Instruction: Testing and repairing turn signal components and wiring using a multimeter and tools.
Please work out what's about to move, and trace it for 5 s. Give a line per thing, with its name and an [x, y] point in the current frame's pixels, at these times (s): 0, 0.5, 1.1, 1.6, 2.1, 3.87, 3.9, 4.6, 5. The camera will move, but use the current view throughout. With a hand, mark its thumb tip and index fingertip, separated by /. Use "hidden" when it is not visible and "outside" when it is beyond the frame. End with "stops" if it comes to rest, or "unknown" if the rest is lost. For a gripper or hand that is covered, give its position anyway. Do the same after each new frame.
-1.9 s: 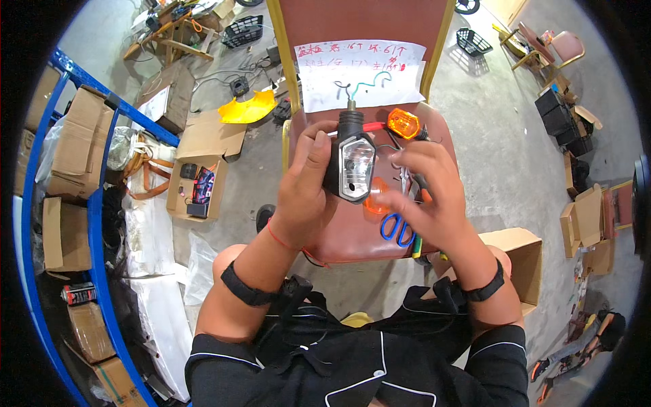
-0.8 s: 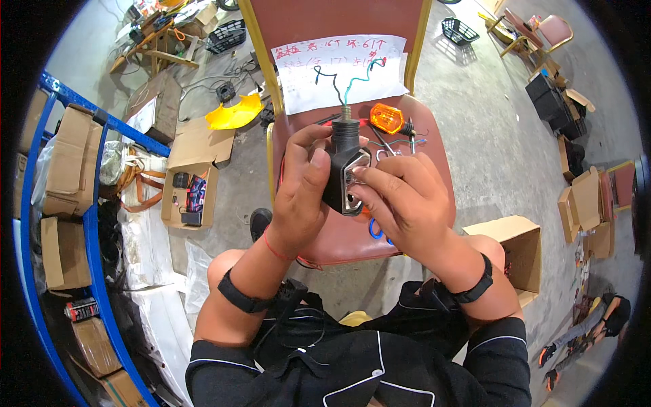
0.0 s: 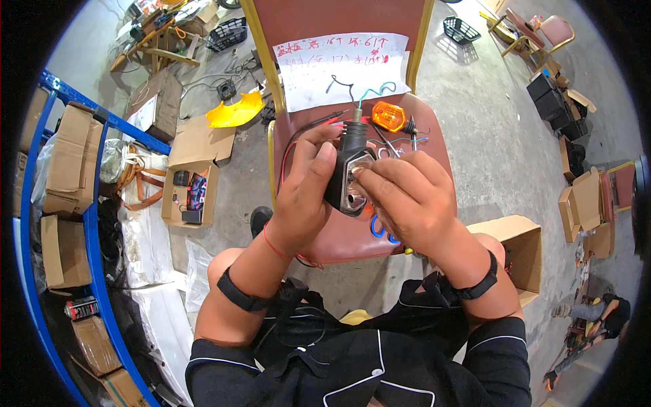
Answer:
black turn signal housing: [348, 176] [348, 174] [331, 160] [336, 158] [353, 178] [337, 166] [340, 167] [354, 180] [353, 179]
chrome reflector: [355, 183] [355, 181] [341, 165] [347, 164] [364, 190] [336, 221] stops
bulb socket with green and black wires: hidden hidden hidden hidden hidden [345, 168] [347, 169] [397, 171] [406, 175]
left hand: [322, 147]/[338, 131] [323, 142]/[345, 133] [299, 138]/[325, 123] [303, 138]/[324, 120] [334, 152]/[347, 136] [310, 139]/[333, 121] [315, 140]/[335, 122] [324, 159]/[323, 116] [309, 146]/[333, 120]
right hand: [378, 191]/[368, 171] [377, 192]/[366, 172] [355, 213]/[348, 166] [360, 209]/[360, 190] [380, 170]/[391, 155] [368, 183]/[375, 158] [365, 186]/[372, 160] [413, 170]/[395, 159] [414, 181]/[408, 163]

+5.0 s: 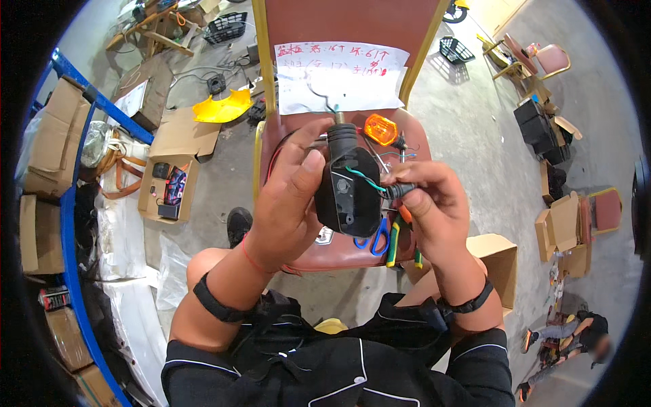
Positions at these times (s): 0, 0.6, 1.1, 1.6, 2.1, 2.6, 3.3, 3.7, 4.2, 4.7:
black turn signal housing: [348, 189] [357, 183] [348, 168] [328, 159] [361, 184] [381, 186] [369, 187] [338, 165] [370, 166] [341, 162]
bulb socket with green and black wires: [401, 190] [390, 228] [397, 251] [424, 281] [395, 207] hidden hidden hidden [368, 205] [460, 156]
left hand: [309, 152]/[332, 127] [324, 154]/[345, 126] [309, 133]/[343, 118] [294, 131]/[326, 114] [323, 148]/[337, 121] [331, 170]/[338, 132] [317, 161]/[325, 125] [281, 135]/[300, 109] [315, 147]/[319, 120] [331, 132]/[336, 127]
right hand: [409, 196]/[404, 178] [396, 232]/[395, 218] [401, 257]/[395, 244] [445, 273]/[420, 274] [372, 185]/[372, 183] [343, 201]/[351, 199] [350, 220]/[349, 207] [406, 198]/[412, 204] [334, 207]/[351, 196] [470, 133]/[450, 127]

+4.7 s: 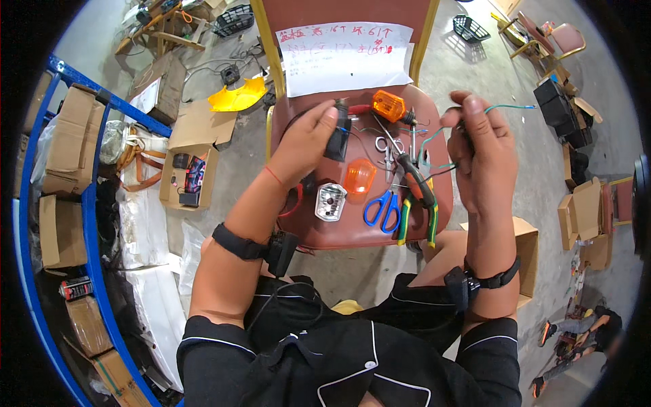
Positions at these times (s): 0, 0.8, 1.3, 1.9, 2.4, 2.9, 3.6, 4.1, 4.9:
black turn signal housing: [338, 137] [362, 145] [359, 136] stops
bulb socket with green and black wires: [463, 127] [455, 132] [433, 131] [427, 118] [450, 110] [471, 120] [455, 135] [446, 135] [456, 114]
left hand: [335, 111]/[343, 106] [349, 116]/[344, 120] [339, 113]/[330, 110] [361, 160]/[369, 155] [363, 170]/[370, 168] [400, 183]/[434, 236] [322, 121]/[347, 119] [311, 112]/[345, 119] [321, 124]/[343, 127]
right hand: [471, 101]/[451, 97] [463, 104]/[443, 106] [437, 142]/[416, 102] [411, 124]/[410, 93] [453, 102]/[429, 102] [484, 114]/[456, 107] [452, 136]/[434, 139] [442, 133]/[432, 128] [475, 114]/[444, 102]

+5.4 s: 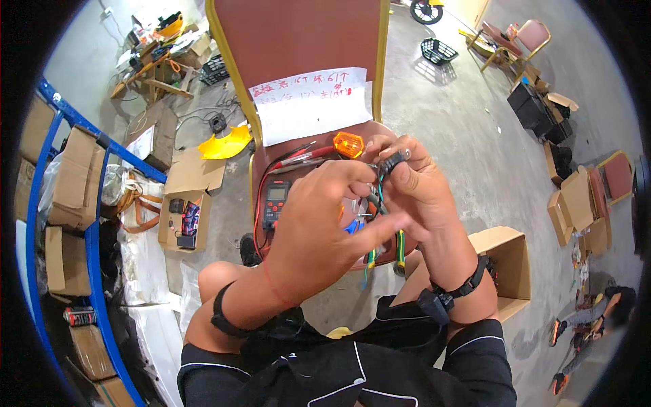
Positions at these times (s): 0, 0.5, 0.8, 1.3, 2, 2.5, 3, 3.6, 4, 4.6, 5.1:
bulb socket with green and black wires: [392, 162] [394, 180] [382, 189] [374, 191] [351, 207] [349, 208] [360, 209] [377, 176] [423, 158] [372, 184] [347, 200]
left hand: [387, 213]/[372, 177] [380, 201]/[381, 199] [366, 201]/[361, 194] [356, 202]/[354, 194] [347, 220]/[339, 209] [339, 214]/[328, 213] [354, 208]/[342, 210] [353, 197]/[344, 191] [366, 224]/[366, 225] [347, 266]/[344, 233] [346, 228]/[355, 223]
right hand: [399, 169]/[394, 153] [399, 191]/[389, 172] [388, 200]/[383, 183] [386, 197]/[380, 190] [346, 221]/[356, 202] [337, 222]/[352, 204] [353, 223]/[370, 208] [380, 181]/[380, 170] [414, 158]/[407, 154] [369, 187]/[359, 185] [339, 215]/[341, 203]

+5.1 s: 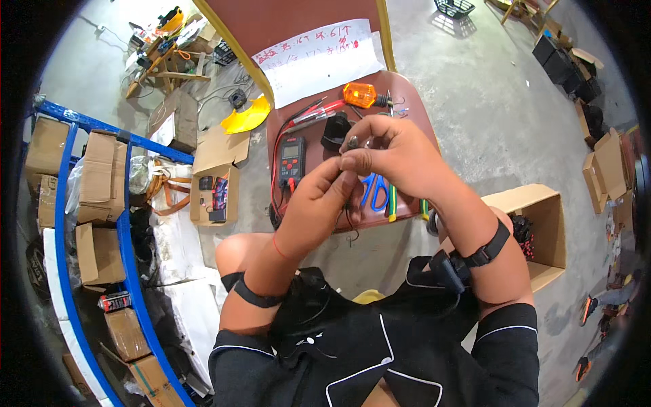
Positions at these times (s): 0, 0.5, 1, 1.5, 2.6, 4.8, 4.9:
bulb socket with green and black wires: [353, 146] [340, 152] [354, 125] [396, 84] [407, 115] [108, 360] [108, 358]
left hand: [352, 174]/[365, 170] [343, 175]/[361, 176] [359, 187]/[373, 189] [368, 201]/[383, 211] [352, 242]/[352, 248] [104, 353]/[108, 350] [104, 354]/[109, 352]
right hand: [345, 162]/[348, 149] [338, 156]/[333, 165] [351, 128]/[343, 140] [397, 75]/[386, 87] [426, 98]/[404, 100] [31, 207]/[30, 196] [30, 188]/[30, 175]

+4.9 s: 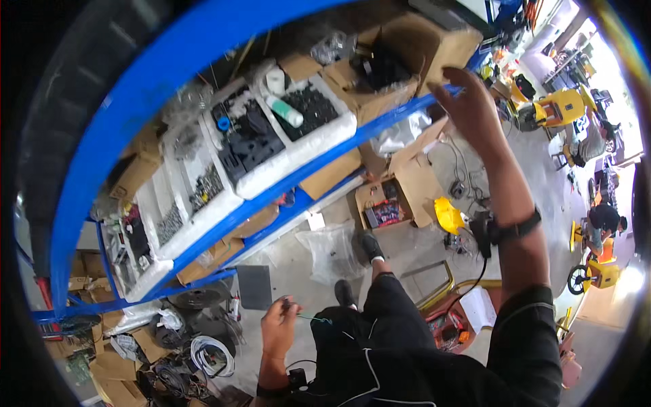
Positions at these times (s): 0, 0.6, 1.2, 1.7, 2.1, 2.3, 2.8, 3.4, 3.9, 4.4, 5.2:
bulb socket with green and black wires: [286, 306] [254, 268] [244, 241] [243, 239] [249, 243] [247, 245] [238, 257] [335, 255] [426, 250] [515, 308] [511, 315]
black smartphone: hidden hidden [438, 25] [433, 19] [429, 17] [425, 16] [446, 15] stops
left hand: [293, 308]/[291, 301] [263, 268]/[259, 262] [250, 241]/[246, 235] [253, 239]/[246, 228] [258, 243]/[250, 236] [258, 245]/[249, 237] [248, 261]/[243, 253] [336, 268]/[333, 254] [432, 264]/[432, 249] [513, 318]/[516, 305] [512, 333]/[513, 318]
right hand: [430, 106]/[441, 84] [424, 25]/[428, 15] [421, 39]/[435, 15] [420, 36]/[426, 10] [413, 28]/[431, 12] [411, 28]/[428, 12] [433, 61]/[464, 44] [451, 362]/[453, 360] [412, 366]/[411, 366] [509, 344]/[519, 320] [498, 347]/[483, 345]

